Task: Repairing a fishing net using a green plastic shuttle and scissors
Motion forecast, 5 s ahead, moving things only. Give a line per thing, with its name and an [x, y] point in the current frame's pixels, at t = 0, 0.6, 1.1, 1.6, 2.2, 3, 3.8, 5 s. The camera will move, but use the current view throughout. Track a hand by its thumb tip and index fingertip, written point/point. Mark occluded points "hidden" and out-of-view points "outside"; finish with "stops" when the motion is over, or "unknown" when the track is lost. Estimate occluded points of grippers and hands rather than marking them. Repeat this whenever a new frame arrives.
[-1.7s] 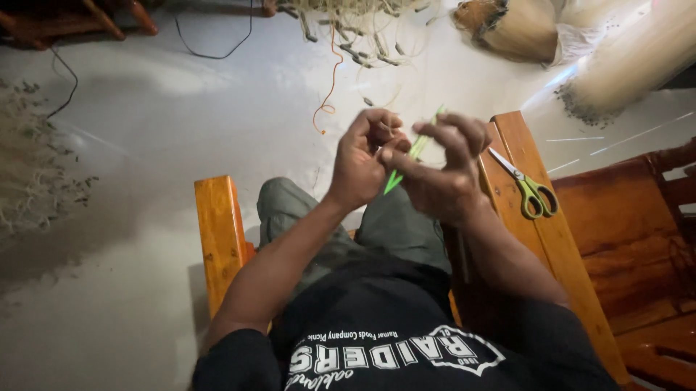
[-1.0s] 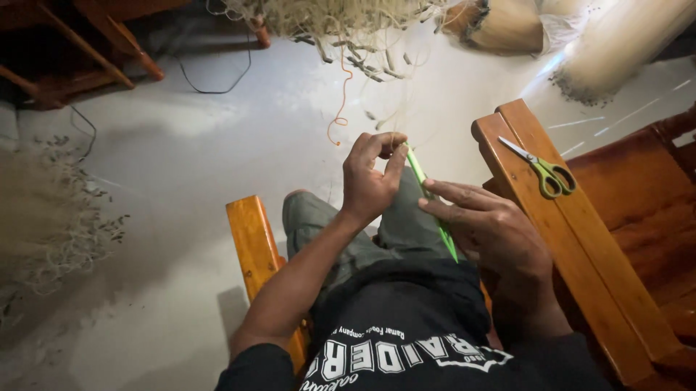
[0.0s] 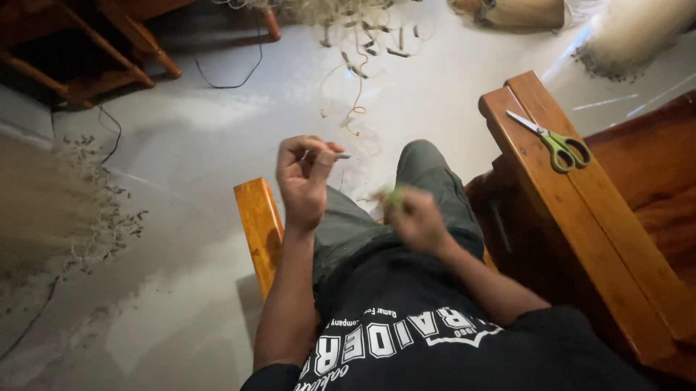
green plastic netting shuttle: [396, 200] [448, 103] [428, 109] [386, 212] [483, 232] [364, 131] [455, 142] [352, 170]
fishing net line with small metal sinker: [337, 155] [284, 150] [298, 152] [320, 151] [306, 147] [327, 152] [303, 150] [322, 169]
left hand: [334, 148]/[319, 146] [281, 150]/[268, 155] [291, 150]/[277, 156] [325, 155]/[317, 161] [299, 145]/[284, 147] [333, 154]/[314, 160] [304, 152]/[283, 156] [323, 174]/[313, 167]
right hand: [379, 200]/[384, 212] [425, 83]/[418, 89] [409, 116]/[399, 118] [350, 228]/[339, 218] [440, 231]/[421, 215] [359, 130]/[367, 113] [438, 159]/[442, 150] [359, 189]/[362, 143]

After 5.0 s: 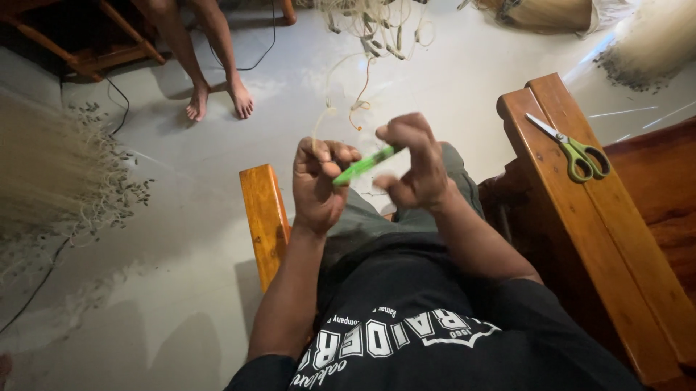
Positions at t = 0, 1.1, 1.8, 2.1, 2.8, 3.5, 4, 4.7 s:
green plastic netting shuttle: [368, 164] [402, 188] [373, 222] [379, 221] [383, 222] [357, 146] [318, 171] [420, 180]
fishing net line with small metal sinker: [335, 161] [317, 141] [337, 153] [338, 155] [317, 154] [322, 164] [316, 154] [296, 156]
left hand: [336, 166]/[325, 158] [312, 145]/[297, 148] [334, 157]/[315, 154] [338, 156]/[318, 156] [320, 156]/[305, 155] [312, 150]/[310, 156] [315, 158]/[309, 158] [291, 145]/[280, 156]
right hand: [373, 185]/[380, 137] [388, 194]/[382, 182] [364, 221]/[352, 211] [369, 222]/[356, 214] [387, 243]/[365, 212] [363, 142]/[368, 127] [326, 169]/[316, 161] [411, 190]/[403, 179]

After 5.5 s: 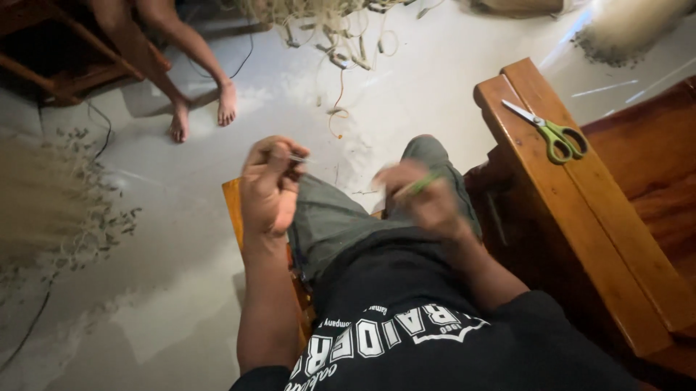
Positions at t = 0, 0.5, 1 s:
green plastic netting shuttle: [419, 186] [621, 140] [407, 188]
fishing net line with small metal sinker: [294, 157] [324, 173] [352, 125]
left hand: [281, 147]/[283, 143] [320, 168]/[322, 170] [381, 135]/[351, 127]
right hand: [412, 192]/[396, 196] [611, 137]/[605, 123] [417, 188]/[407, 195]

